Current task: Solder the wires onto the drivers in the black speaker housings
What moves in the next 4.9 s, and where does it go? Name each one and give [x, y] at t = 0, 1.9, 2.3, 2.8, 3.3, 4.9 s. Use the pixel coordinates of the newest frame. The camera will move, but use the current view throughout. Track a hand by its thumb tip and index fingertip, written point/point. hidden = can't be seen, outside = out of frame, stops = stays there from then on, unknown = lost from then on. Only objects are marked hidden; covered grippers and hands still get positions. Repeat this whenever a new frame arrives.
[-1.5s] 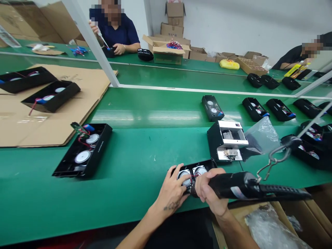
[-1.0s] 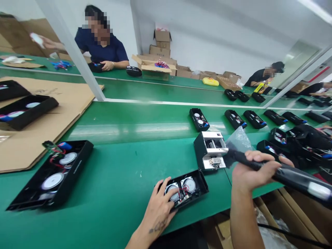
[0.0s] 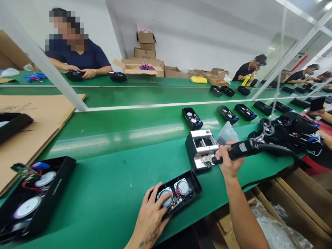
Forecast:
black electric screwdriver: [236, 151] [195, 196] [193, 195] [200, 187] [197, 188] [237, 151]
left hand: [172, 215]/[166, 214] [174, 214]/[171, 211] [174, 213]/[170, 212] [174, 215]/[171, 211] [173, 214]/[172, 210] [173, 214]/[167, 213]
right hand: [221, 146]/[228, 145] [171, 201]/[177, 191] [170, 200]/[176, 192] [180, 194]/[185, 188] [177, 195]/[181, 188] [219, 146]/[225, 147]

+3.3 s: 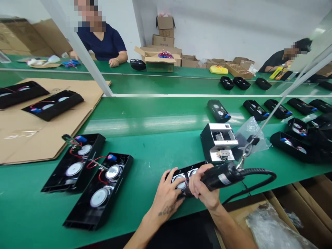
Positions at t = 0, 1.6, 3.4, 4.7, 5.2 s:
black electric screwdriver: [217, 177] [262, 147] hidden hidden [205, 205]
left hand: [185, 196]/[184, 193] [185, 196]/[179, 195] [186, 195]/[184, 192] [186, 196]/[186, 190] [185, 195]/[189, 187]
right hand: [196, 180]/[200, 175] [241, 140]/[248, 142] unknown

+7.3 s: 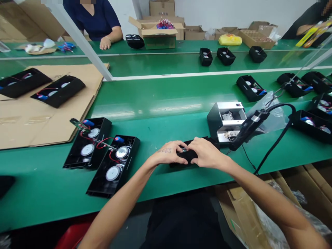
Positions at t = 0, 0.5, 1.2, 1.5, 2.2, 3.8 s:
black electric screwdriver: [248, 129] [248, 129] [248, 129] [248, 129] [248, 129] [264, 180]
black speaker housing with two drivers: [190, 152] [190, 152] [190, 154] [190, 154] [193, 162] [194, 161]
left hand: [187, 164]/[183, 158] [188, 164]/[182, 159] [189, 166]/[181, 161] [190, 168]/[183, 163] [190, 178]/[187, 173] [192, 177]/[187, 173]
right hand: [192, 161]/[188, 154] [190, 160]/[186, 153] [190, 163]/[185, 156] [190, 164]/[186, 159] [197, 168]/[196, 172] [261, 186]/[244, 173]

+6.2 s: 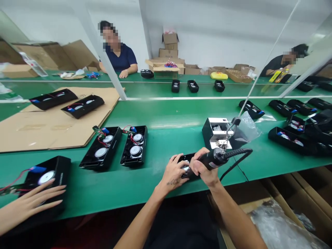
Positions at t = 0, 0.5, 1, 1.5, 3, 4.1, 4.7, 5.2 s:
black electric screwdriver: [209, 161] [263, 151] [232, 138] [232, 138] [232, 138] [232, 138] [245, 144] [241, 145]
black speaker housing with two drivers: [189, 167] [191, 164] [192, 163] [191, 166] [187, 158] [194, 167] [191, 168] [190, 164]
left hand: [189, 178]/[188, 174] [186, 178]/[185, 175] [187, 179]/[185, 176] [188, 180]/[189, 174] [187, 166]/[179, 163] [186, 181]/[184, 179] [186, 181]/[183, 178] [186, 178]/[183, 176]
right hand: [196, 160]/[197, 161] [252, 139]/[252, 144] [208, 164]/[201, 160] [197, 174]/[192, 177] [190, 165]/[184, 160] [223, 144]/[237, 134] [258, 144]/[241, 138] [232, 143]/[234, 142]

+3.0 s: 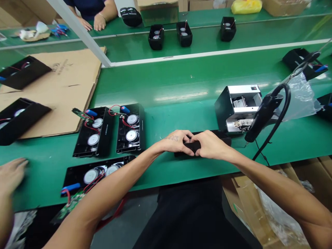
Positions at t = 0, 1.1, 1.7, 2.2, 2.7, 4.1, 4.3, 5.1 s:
black electric screwdriver: [262, 118] [262, 118] [291, 132] [281, 132] hidden [270, 155] [268, 159] [260, 175]
black speaker housing with two drivers: [195, 145] [202, 152] [199, 153] [198, 149] [197, 149] [198, 150] stops
left hand: [195, 156]/[184, 151] [193, 168]/[191, 166] [193, 167]/[189, 165] [193, 163]/[189, 162] [194, 163]/[188, 162] [193, 164]/[190, 162] [193, 165]/[190, 163] [194, 167]/[190, 165]
right hand: [197, 152]/[190, 146] [248, 130]/[277, 114] [323, 135]/[281, 120] [265, 129]/[266, 125] unknown

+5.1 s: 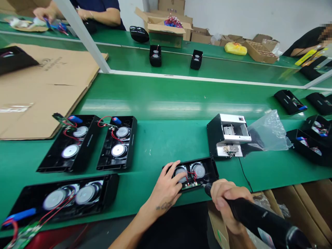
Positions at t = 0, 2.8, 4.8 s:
black electric screwdriver: [249, 216] [215, 203] [240, 150]
black speaker housing with two drivers: [190, 174] [189, 173] [183, 106]
left hand: [182, 192]/[179, 189] [184, 186]/[188, 183] [187, 115]/[183, 114]
right hand: [220, 197]/[227, 199] [177, 200]/[186, 198] unknown

